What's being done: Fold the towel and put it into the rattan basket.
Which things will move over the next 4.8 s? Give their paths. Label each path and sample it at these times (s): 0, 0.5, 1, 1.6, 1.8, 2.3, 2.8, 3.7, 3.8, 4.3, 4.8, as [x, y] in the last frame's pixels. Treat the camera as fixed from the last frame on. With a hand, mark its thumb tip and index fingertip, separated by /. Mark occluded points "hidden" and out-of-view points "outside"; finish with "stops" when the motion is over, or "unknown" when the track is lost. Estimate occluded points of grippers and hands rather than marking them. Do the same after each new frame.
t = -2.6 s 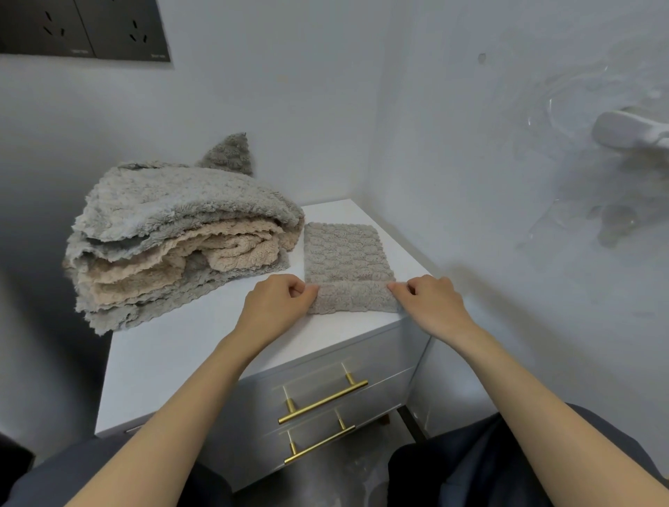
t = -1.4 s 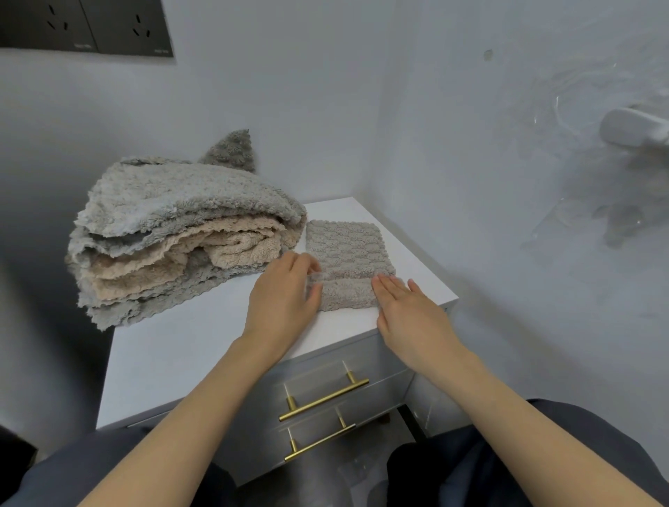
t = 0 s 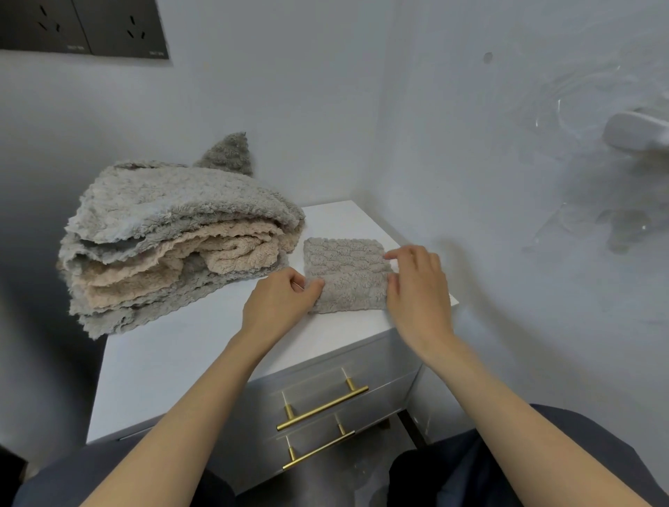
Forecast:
grey textured towel: [349, 275] [351, 273] [350, 274] [350, 281] [351, 290] [346, 285] [345, 287] [345, 292] [345, 294] [344, 295] [344, 300]
left hand: [321, 276]/[306, 288] [320, 279]/[306, 289] [320, 281]/[330, 273] [321, 280]/[302, 304] [315, 277]/[295, 303] [314, 277]/[300, 283] [311, 273]/[304, 266] [320, 290]/[327, 288] [322, 282]/[302, 303] [319, 273]/[294, 301] [320, 278]/[296, 299]
right hand: [396, 275]/[390, 257] [341, 305]/[330, 267] [389, 299]/[371, 264] [392, 280]/[371, 271] [384, 274]/[376, 274] [357, 299]/[330, 266] [374, 302]/[366, 259] [375, 286]/[358, 272] [373, 282]/[358, 280] [371, 281]/[377, 296] [377, 299]/[388, 295]

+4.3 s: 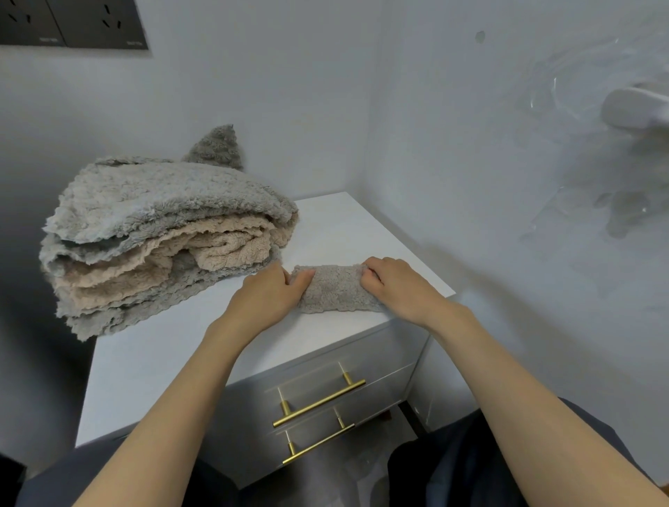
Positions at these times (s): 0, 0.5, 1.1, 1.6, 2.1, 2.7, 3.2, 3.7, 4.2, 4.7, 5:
grey textured towel: [338, 289] [338, 294] [366, 275] [529, 344] outside outside outside [601, 506] [600, 506] outside outside
left hand: [312, 267]/[287, 296] [313, 272]/[289, 294] [345, 247]/[329, 245] [525, 275]/[481, 265] outside/[665, 465] outside outside outside outside outside outside/[590, 499]
right hand: [366, 273]/[371, 289] [371, 292]/[382, 288] [393, 271]/[384, 259] [548, 344]/[539, 321] outside outside outside outside outside/[594, 504] outside outside

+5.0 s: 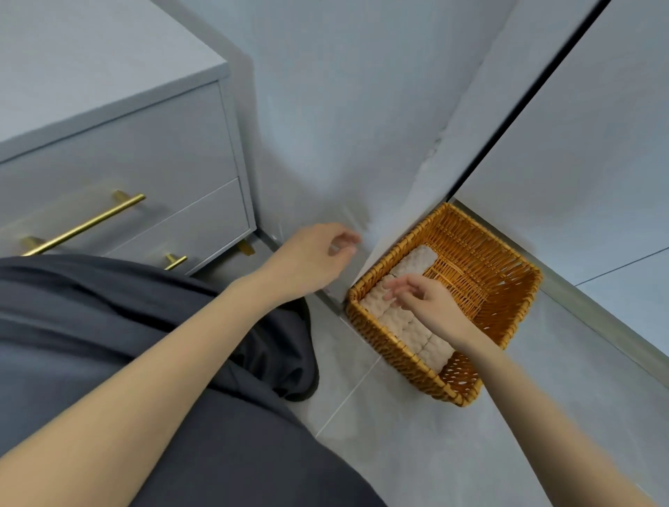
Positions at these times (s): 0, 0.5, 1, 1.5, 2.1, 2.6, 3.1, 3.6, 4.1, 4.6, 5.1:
grey textured towel: hidden hidden hidden hidden outside outside [19, 87] [46, 64] [50, 58] outside outside
left hand: [354, 244]/[363, 237] [125, 124]/[147, 96] outside outside outside outside outside outside outside outside outside
right hand: [399, 290]/[383, 287] [267, 188]/[247, 179] outside outside outside outside [65, 18]/[92, 32] outside [148, 13]/[196, 41] outside/[118, 6] outside

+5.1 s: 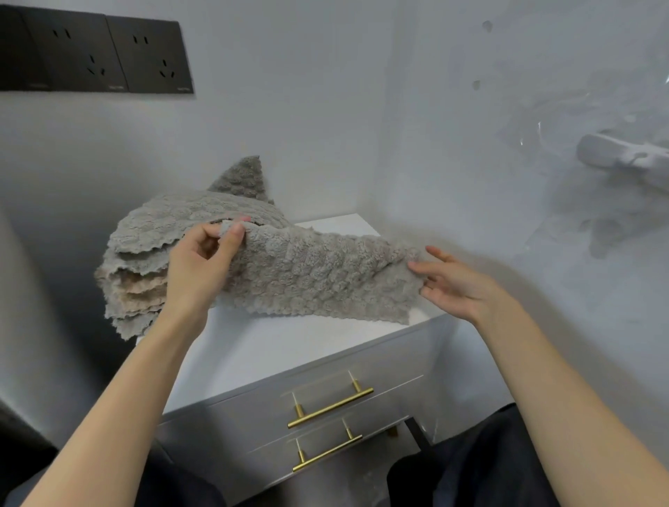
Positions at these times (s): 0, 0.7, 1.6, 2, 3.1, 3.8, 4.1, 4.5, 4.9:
grey textured towel: [319, 274] [333, 302] [332, 309] [334, 313] [350, 314] [347, 273] stops
left hand: [238, 225]/[236, 240] [252, 266]/[241, 268] [249, 273]/[244, 288] [251, 286]/[241, 298] [315, 290]/[303, 272] [325, 290]/[298, 302] [325, 285]/[298, 284] [330, 304]/[327, 292] [305, 312]/[324, 292]
right hand: [408, 268]/[420, 246] [411, 241]/[425, 230] [414, 270]/[421, 283] [415, 289]/[429, 302] [431, 312]/[434, 314] [370, 226]/[362, 205] [365, 237]/[347, 213] [353, 292]/[364, 284] [384, 323]/[373, 318]

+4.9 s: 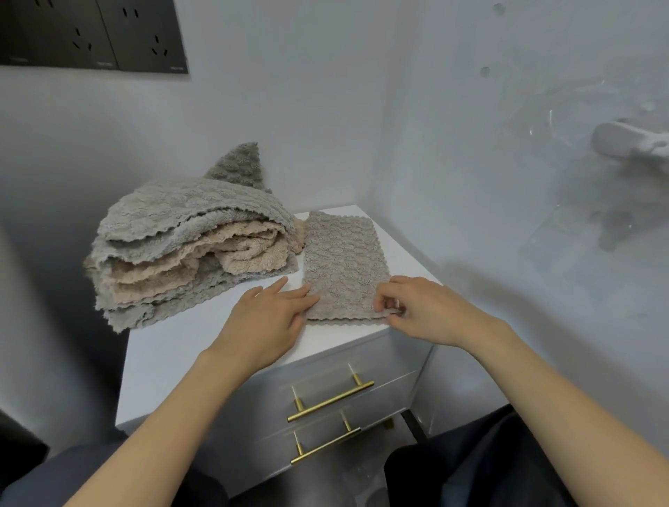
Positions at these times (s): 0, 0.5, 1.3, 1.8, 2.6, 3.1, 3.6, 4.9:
left hand: [306, 305]/[325, 284] [317, 319]/[326, 299] [323, 286]/[314, 300] [320, 281]/[305, 305] [314, 286]/[305, 304] [323, 298]/[330, 275] [324, 280]/[313, 297] [325, 292]/[339, 280]
right hand: [387, 315]/[375, 310] [404, 323]/[378, 308] [391, 291]/[392, 289] [394, 282]/[396, 277] [379, 309]/[371, 274] [391, 284]/[378, 279] [393, 278]/[396, 285] [393, 298]/[376, 268]

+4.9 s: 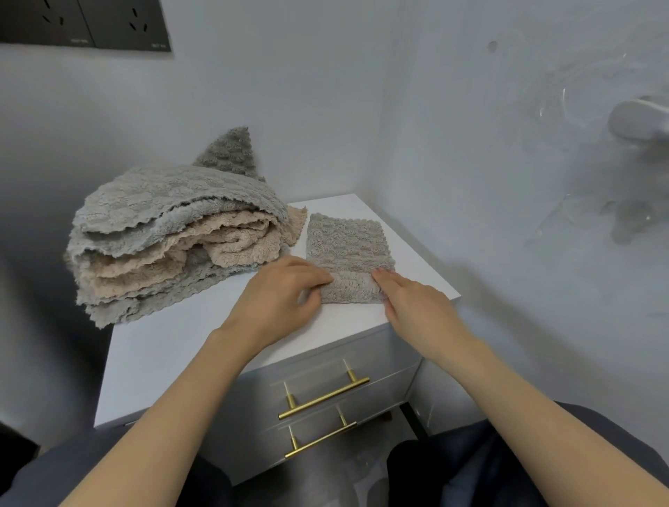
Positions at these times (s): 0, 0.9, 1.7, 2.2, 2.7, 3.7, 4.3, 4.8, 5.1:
grey textured towel: [350, 260] [352, 273] [353, 270] [351, 270] [351, 269] [347, 283] [346, 282] stops
left hand: [318, 286]/[333, 273] [320, 266]/[310, 286] [319, 268]/[307, 281] [324, 280]/[332, 272] [319, 289]/[330, 264] [313, 265]/[300, 278] [312, 264]/[311, 262] [315, 297]/[328, 262] [322, 275]/[320, 284]
right hand: [389, 293]/[372, 260] [390, 270]/[392, 271] [351, 297]/[340, 260] [384, 295]/[369, 258] [379, 298]/[371, 273] [378, 277]/[358, 260] [363, 294]/[360, 254] [368, 291]/[349, 256] [368, 278]/[353, 267]

